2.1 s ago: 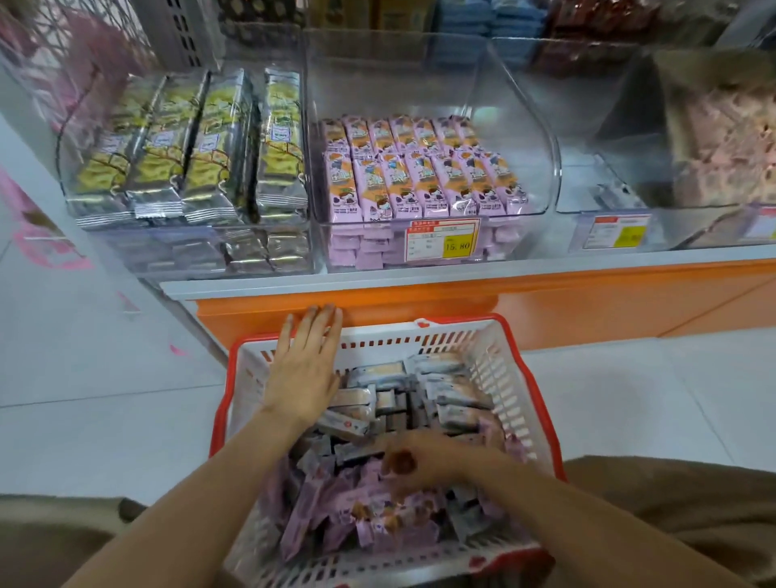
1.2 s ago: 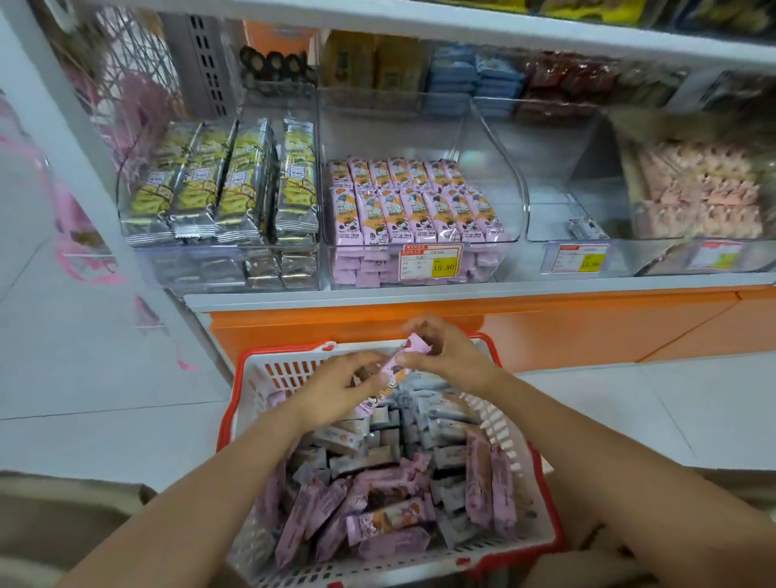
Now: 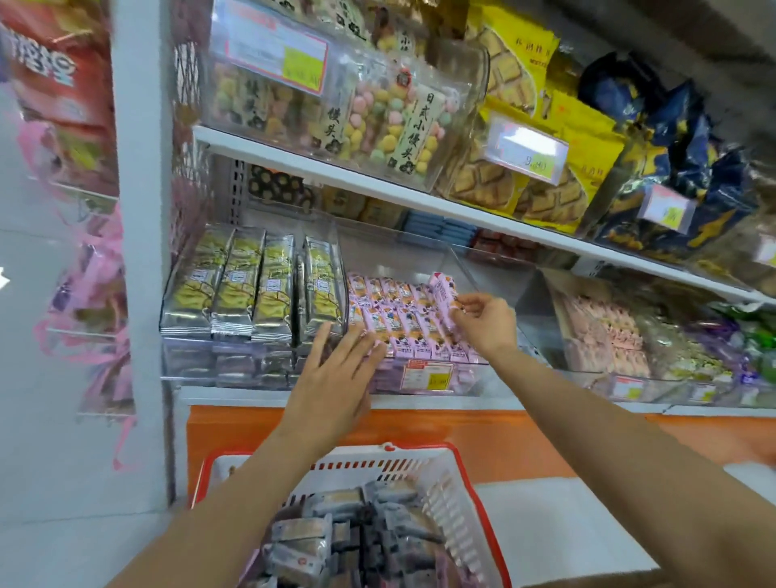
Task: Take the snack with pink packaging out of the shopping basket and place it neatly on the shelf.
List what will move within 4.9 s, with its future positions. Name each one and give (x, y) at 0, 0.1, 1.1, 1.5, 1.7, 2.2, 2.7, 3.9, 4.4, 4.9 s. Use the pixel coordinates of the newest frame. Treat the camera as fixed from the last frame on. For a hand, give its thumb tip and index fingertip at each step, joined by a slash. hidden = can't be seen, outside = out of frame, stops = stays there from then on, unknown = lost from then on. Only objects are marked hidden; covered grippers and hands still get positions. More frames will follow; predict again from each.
pink snack packet: hidden hidden hidden hidden outside outside (378, 533) (432, 312) (420, 291) (423, 292)
left hand: (361, 396)/(371, 343) (356, 397)/(373, 342) (357, 381)/(378, 340) (343, 469)/(378, 418) (329, 489)/(355, 437) (322, 508)/(336, 435) (351, 481)/(364, 447) (377, 395)/(391, 345) (370, 389)/(392, 345) (374, 389)/(393, 344)
right hand: (453, 308)/(458, 300) (449, 300)/(454, 294) (441, 295)/(444, 290) (429, 323)/(422, 316) (417, 405)/(411, 407) outside/(374, 580) (384, 535)/(383, 526) (446, 327)/(451, 318) (426, 294)/(433, 292) (427, 301)/(431, 294)

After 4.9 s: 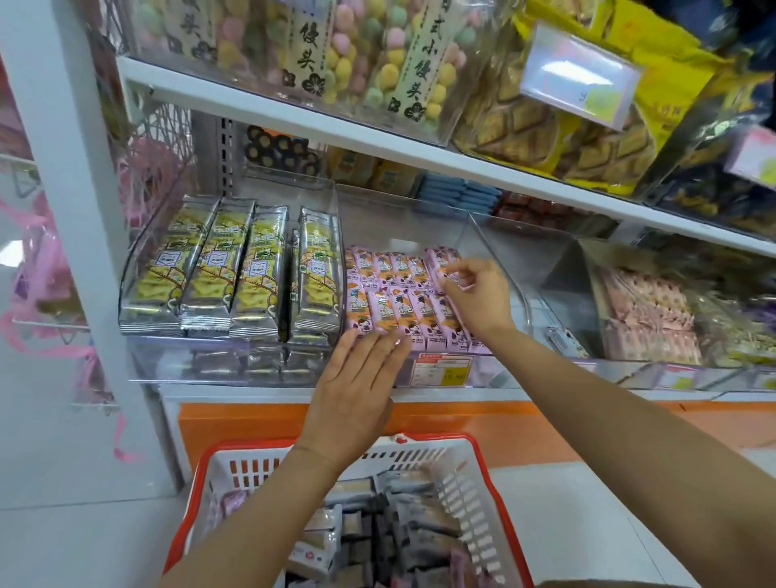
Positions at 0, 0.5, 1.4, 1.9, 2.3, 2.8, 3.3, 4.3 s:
pink snack packet: outside outside outside (459, 476) (463, 440) (452, 298) (428, 269) (418, 263)
left hand: (378, 385)/(400, 334) (365, 485)/(393, 432) (352, 483)/(367, 417) (435, 458)/(440, 474) (449, 421)/(443, 428) (386, 386)/(392, 328) (365, 395)/(384, 329) (374, 460)/(405, 402)
right hand: (442, 280)/(446, 272) (451, 439)/(451, 430) (439, 552)/(434, 522) (460, 444)/(453, 408) (470, 449)/(480, 406) (457, 320)/(472, 301) (427, 273)/(434, 263) (457, 356)/(450, 347)

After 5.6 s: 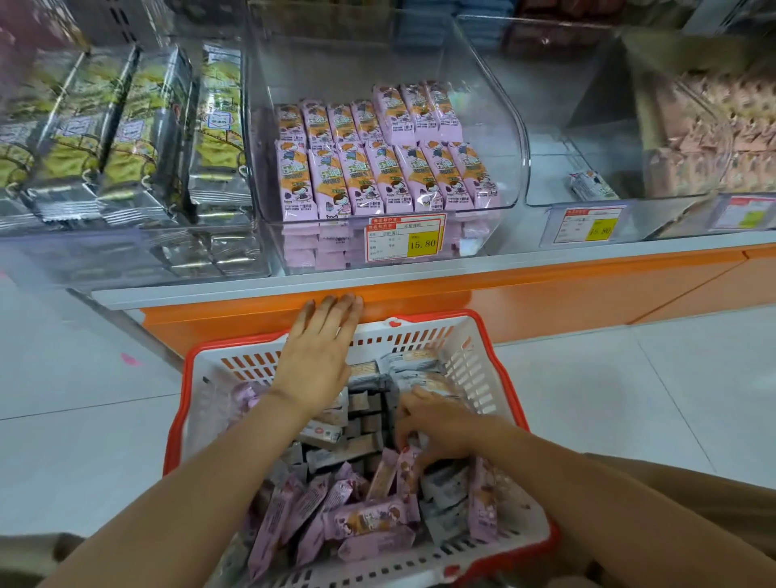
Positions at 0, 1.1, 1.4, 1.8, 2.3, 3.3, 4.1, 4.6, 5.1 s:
pink snack packet: (409, 470) (394, 260) (360, 155) (364, 102) (358, 116) (367, 114) stops
pink snack packet: (483, 498) (483, 498) (483, 498) hidden hidden (483, 495) (440, 445) (432, 393) (418, 344)
left hand: (337, 368)/(349, 304) (401, 259)/(387, 275) (349, 235)/(340, 206) (324, 288)/(333, 208) (317, 278)/(337, 212) (361, 372)/(374, 306) (360, 362)/(375, 303) (362, 358)/(377, 302) (412, 307)/(401, 309)
right hand: (406, 469)/(397, 443) (403, 324)/(427, 270) (393, 208)/(403, 163) (376, 118)/(381, 93) (369, 125)/(377, 110) (481, 471)/(461, 451) (434, 431)/(436, 420) (429, 397)/(424, 367) (425, 358)/(420, 319)

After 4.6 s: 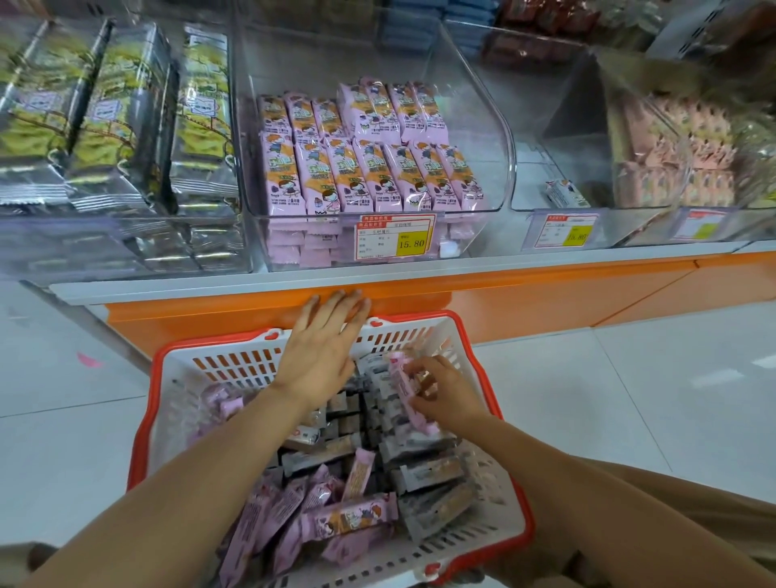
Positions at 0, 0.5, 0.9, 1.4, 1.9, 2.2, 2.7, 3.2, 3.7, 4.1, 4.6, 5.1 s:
pink snack packet: (412, 393) (403, 343) (418, 293) (346, 110) (332, 108) stops
pink snack packet: (358, 475) (358, 475) (358, 475) (358, 475) (358, 475) (358, 475) (358, 475) (356, 482) (342, 462) (350, 374) (351, 308) (340, 121)
left hand: (343, 358)/(360, 301) (398, 307)/(387, 308) (397, 246)/(383, 238) (298, 283)/(300, 195) (291, 266)/(299, 191) (294, 280)/(302, 193) (296, 354)/(315, 295) (281, 379)/(285, 309) (281, 371)/(286, 307) (353, 383)/(348, 349) (342, 320)/(357, 301) (279, 310)/(283, 222)
right hand: (410, 397)/(405, 367) (410, 358)/(407, 318) (451, 332)/(447, 290) (347, 111)/(357, 96) (324, 110)/(330, 112) (322, 109)/(327, 100) (351, 287)/(338, 286) (348, 458)/(349, 438) (339, 454)/(358, 444) (356, 353)/(370, 352) (370, 353)/(381, 311) (359, 179)/(375, 145)

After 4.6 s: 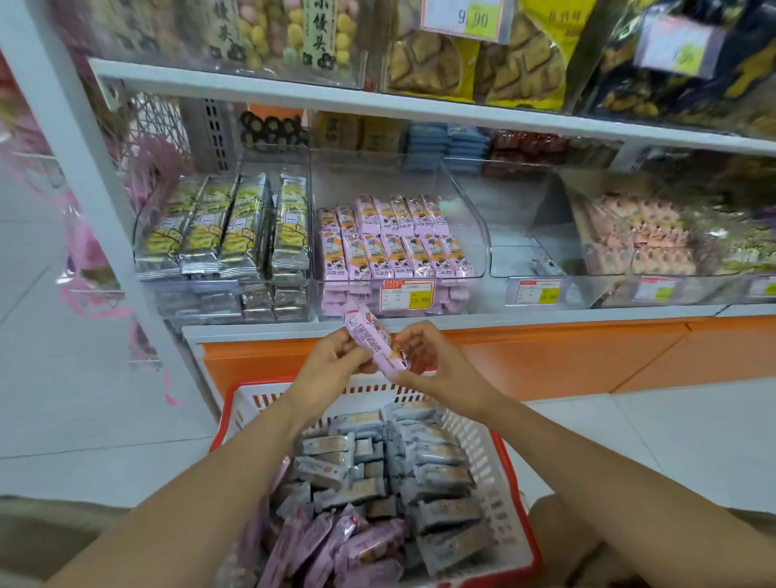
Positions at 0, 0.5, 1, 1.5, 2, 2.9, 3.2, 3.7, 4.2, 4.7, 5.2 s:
pink snack packet: (376, 342) (372, 225) (349, 211) stops
pink snack packet: (310, 541) (310, 541) (310, 541) (310, 541) (310, 541) (308, 539) (322, 491) (360, 387) (377, 317) (352, 230) (332, 212)
left hand: (369, 352)/(381, 340) (326, 346)/(334, 284) (327, 331)/(334, 274) (327, 335)/(335, 278) (325, 374)/(330, 336) (292, 419)/(289, 352) (303, 415)/(290, 348) (368, 382)/(368, 374) (371, 319)/(381, 312) (318, 336)/(327, 277) (324, 337)/(329, 277)
right hand: (389, 374)/(397, 345) (383, 257)/(392, 237) (343, 213)/(355, 206) (352, 218)/(349, 213) (355, 313)/(352, 316) (325, 519)/(327, 511) (333, 470)/(330, 463) (374, 361)/(368, 350) (387, 350)/(399, 317) (362, 241)/(368, 230) (327, 214)/(334, 209)

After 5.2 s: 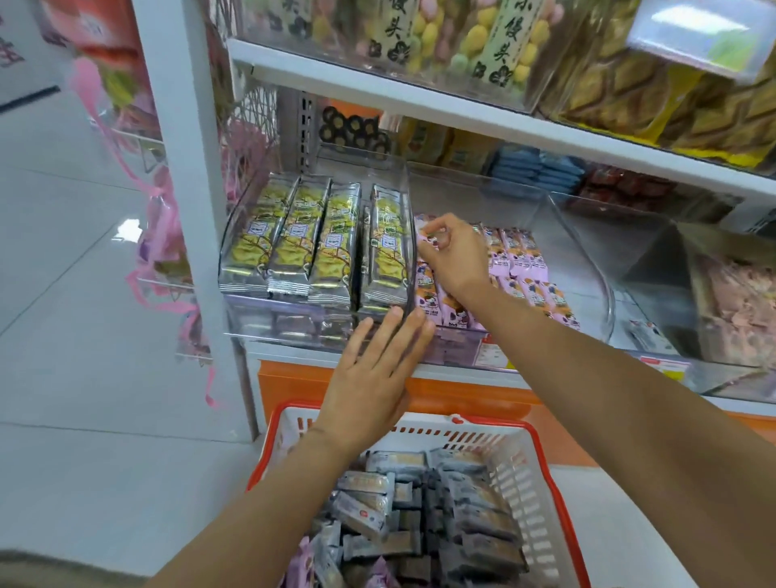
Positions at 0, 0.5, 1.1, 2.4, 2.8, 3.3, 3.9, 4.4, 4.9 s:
pink snack packet: outside outside outside (375, 535) (433, 457) (504, 378) (567, 307) (566, 297) (571, 303)
left hand: (399, 379)/(424, 317) (396, 384)/(422, 319) (343, 445)/(363, 388) (343, 438)/(335, 380) (433, 463)/(433, 456) (466, 384)/(477, 376) (421, 381)/(456, 329) (423, 393)/(445, 351) (338, 449)/(346, 388)
right hand: (419, 238)/(426, 232) (441, 243)/(440, 225) (414, 413)/(408, 397) (377, 520)/(374, 492) (440, 427)/(449, 387) (518, 420)/(537, 389) (578, 323)/(583, 307) (555, 321)/(560, 303) (395, 516)/(392, 495)

